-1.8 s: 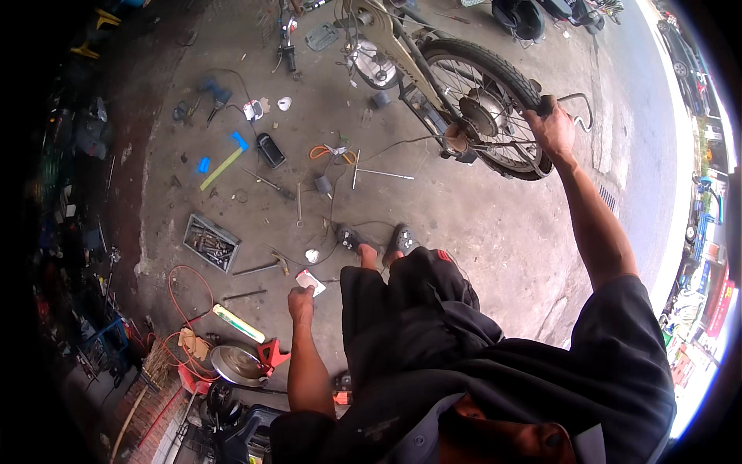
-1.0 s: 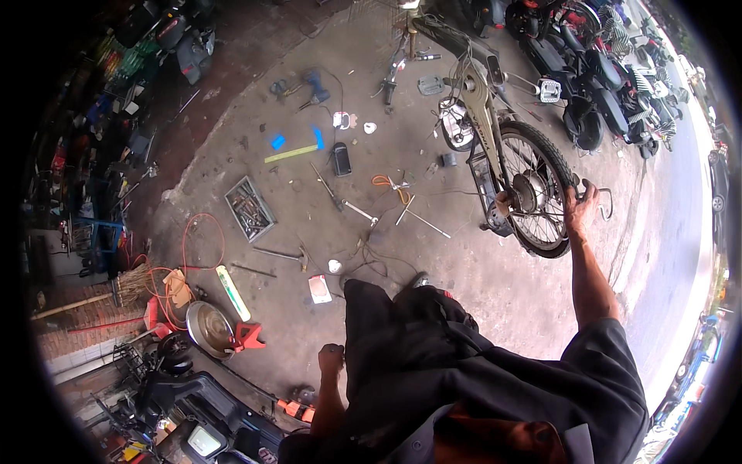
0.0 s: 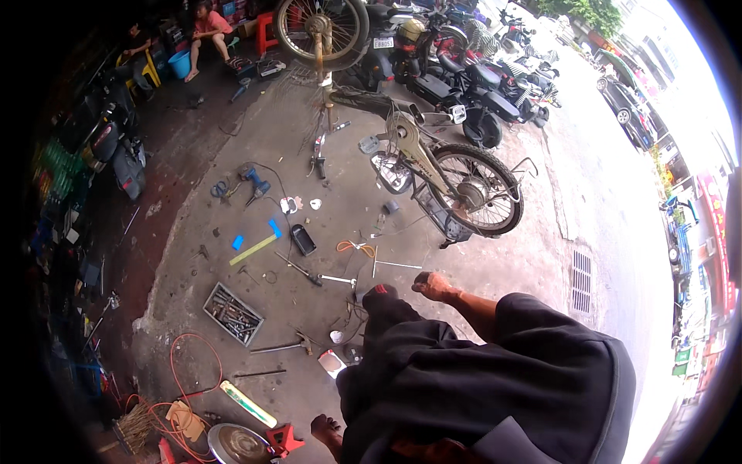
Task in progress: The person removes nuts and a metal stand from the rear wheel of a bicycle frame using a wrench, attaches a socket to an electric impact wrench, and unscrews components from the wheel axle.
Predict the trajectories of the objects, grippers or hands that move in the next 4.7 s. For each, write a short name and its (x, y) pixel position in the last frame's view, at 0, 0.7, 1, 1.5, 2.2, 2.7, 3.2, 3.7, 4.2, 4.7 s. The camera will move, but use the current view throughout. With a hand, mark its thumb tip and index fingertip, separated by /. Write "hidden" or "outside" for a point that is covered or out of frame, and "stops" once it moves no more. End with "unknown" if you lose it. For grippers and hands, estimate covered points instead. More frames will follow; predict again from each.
left hand: (325, 418)/(326, 420) (305, 388)/(308, 390) (307, 366)/(310, 370) (301, 350)/(295, 353) (241, 291)/(239, 291) (268, 280)/(265, 283) (290, 292)/(287, 294) (270, 261)/(266, 268) (271, 244)/(265, 245) (275, 248)/(269, 250)
right hand: (416, 287)/(417, 284) (427, 285)/(430, 285) (424, 263)/(427, 266) (431, 260)/(433, 265) (389, 245)/(392, 249) (418, 298)/(420, 303) (436, 282)/(437, 287) (418, 285)/(418, 291) (407, 309)/(408, 316) (412, 306)/(414, 313)

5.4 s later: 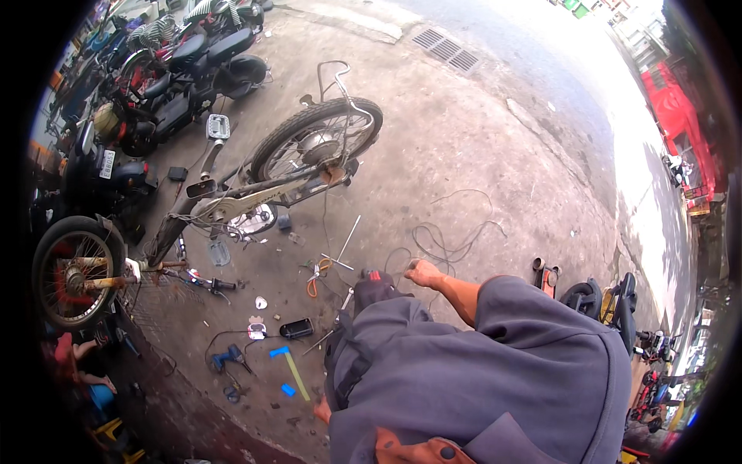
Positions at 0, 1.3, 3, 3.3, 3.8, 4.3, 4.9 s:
left hand: (324, 386)/(324, 390) outside/(300, 462) outside outside (321, 396)/(307, 380) (319, 382)/(318, 386) (345, 391)/(345, 396)
right hand: (406, 275)/(411, 273) (405, 273)/(410, 269) (406, 265)/(407, 265) (418, 266)/(419, 266) (409, 265)/(412, 263) (411, 264)/(414, 261) (393, 255)/(396, 251)

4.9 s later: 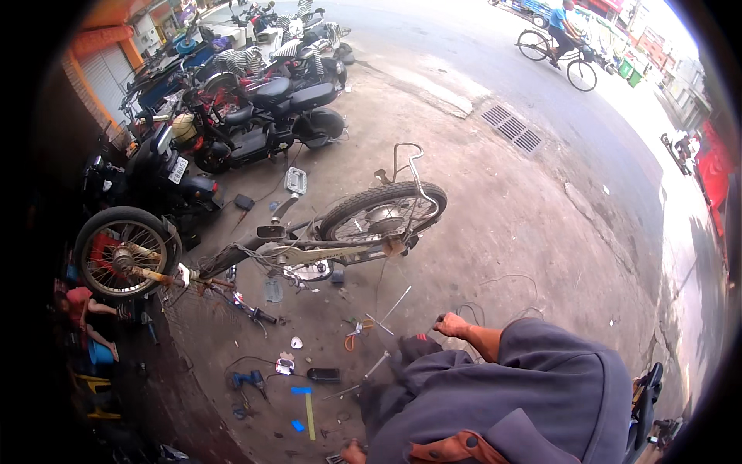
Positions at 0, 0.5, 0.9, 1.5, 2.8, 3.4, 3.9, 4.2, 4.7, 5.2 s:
left hand: (353, 437)/(351, 441) (384, 444)/(384, 447) (387, 425)/(388, 428) (385, 451)/(389, 452) (440, 443)/(445, 443) (453, 436)/(456, 437) outside outside outside outside
right hand: (437, 328)/(440, 325) (444, 326)/(447, 322) (409, 345)/(413, 341) (425, 319)/(430, 320) (394, 290)/(397, 288) (393, 315)/(397, 314) (379, 354)/(385, 349) (354, 395)/(357, 389) (397, 389)/(403, 386) (377, 384)/(382, 380)

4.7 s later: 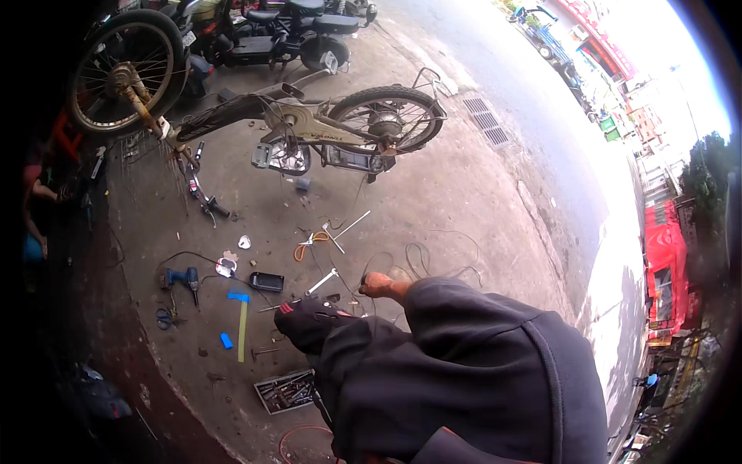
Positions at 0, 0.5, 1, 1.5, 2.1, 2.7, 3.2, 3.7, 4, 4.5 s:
left hand: (319, 431)/(326, 434) (286, 421)/(290, 424) (287, 421)/(291, 425) (281, 422)/(287, 428) (310, 430)/(310, 429) (311, 428)/(310, 428) (326, 427)/(327, 428) (339, 397)/(340, 398) (333, 389)/(336, 390) (295, 377)/(291, 386)
right hand: (361, 290)/(366, 289) (345, 276)/(349, 276) (362, 288)/(366, 287) (381, 313)/(384, 309) (391, 312)/(392, 310) (377, 305)/(379, 304) (387, 299)/(390, 299) (309, 266)/(313, 265) (282, 290)/(284, 287) (246, 315)/(239, 312)

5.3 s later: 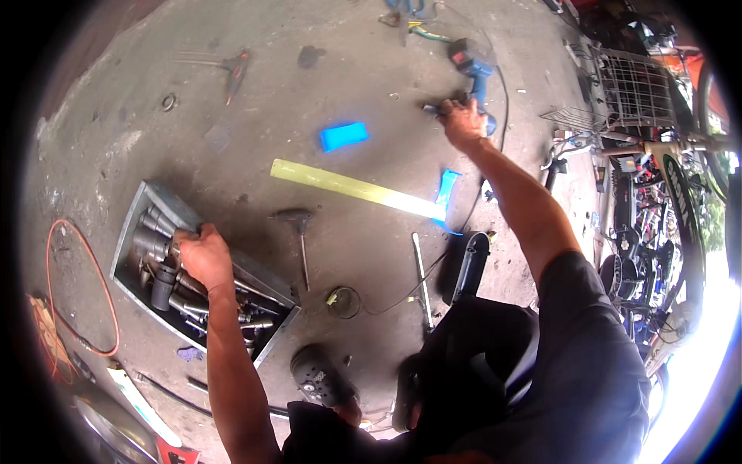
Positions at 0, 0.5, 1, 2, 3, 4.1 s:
blue cordless impact wrench: (477, 90) (434, 156) (364, 266) outside outside hidden
left hand: (202, 226)/(197, 238) (252, 295)/(228, 283) (341, 345)/(323, 323) (251, 452)/(249, 444) outside unknown
right hand: (438, 121)/(443, 108) (394, 213)/(396, 197) (312, 213)/(328, 210) (185, 311)/(170, 286) (602, 227)/(594, 233) unknown

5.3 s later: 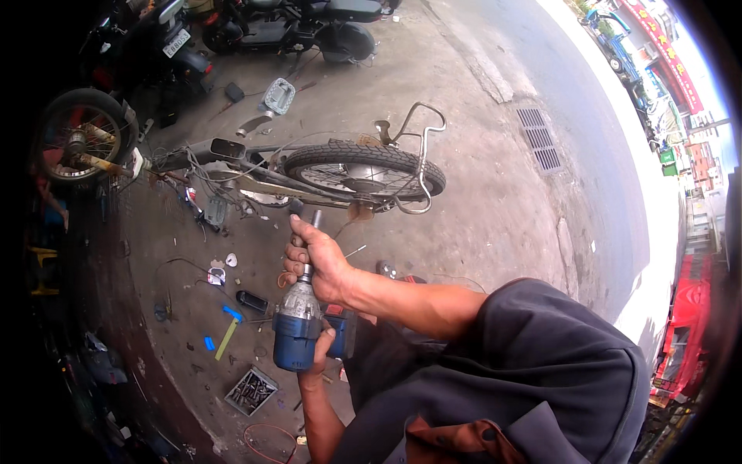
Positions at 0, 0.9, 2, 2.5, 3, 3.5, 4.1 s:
blue cordless impact wrench: (301, 327) (347, 309) (359, 271) (360, 281) (361, 282) (361, 296) (368, 287)
long metal socket: (315, 223) (348, 234) (362, 216) (361, 216) (361, 218) (366, 235) (371, 230)
left hand: (331, 333)/(322, 321) (363, 306)/(360, 301) (377, 276)/(381, 262) (380, 279)/(379, 273) (381, 279)/(381, 271) (378, 297)/(380, 287) (386, 288)/(384, 275)
right hand: (298, 213)/(303, 239) (337, 234)/(338, 246) (358, 225)/(356, 227) (367, 212)/(361, 213) (369, 208)/(360, 211) (370, 220)/(368, 224) (396, 225)/(392, 225)

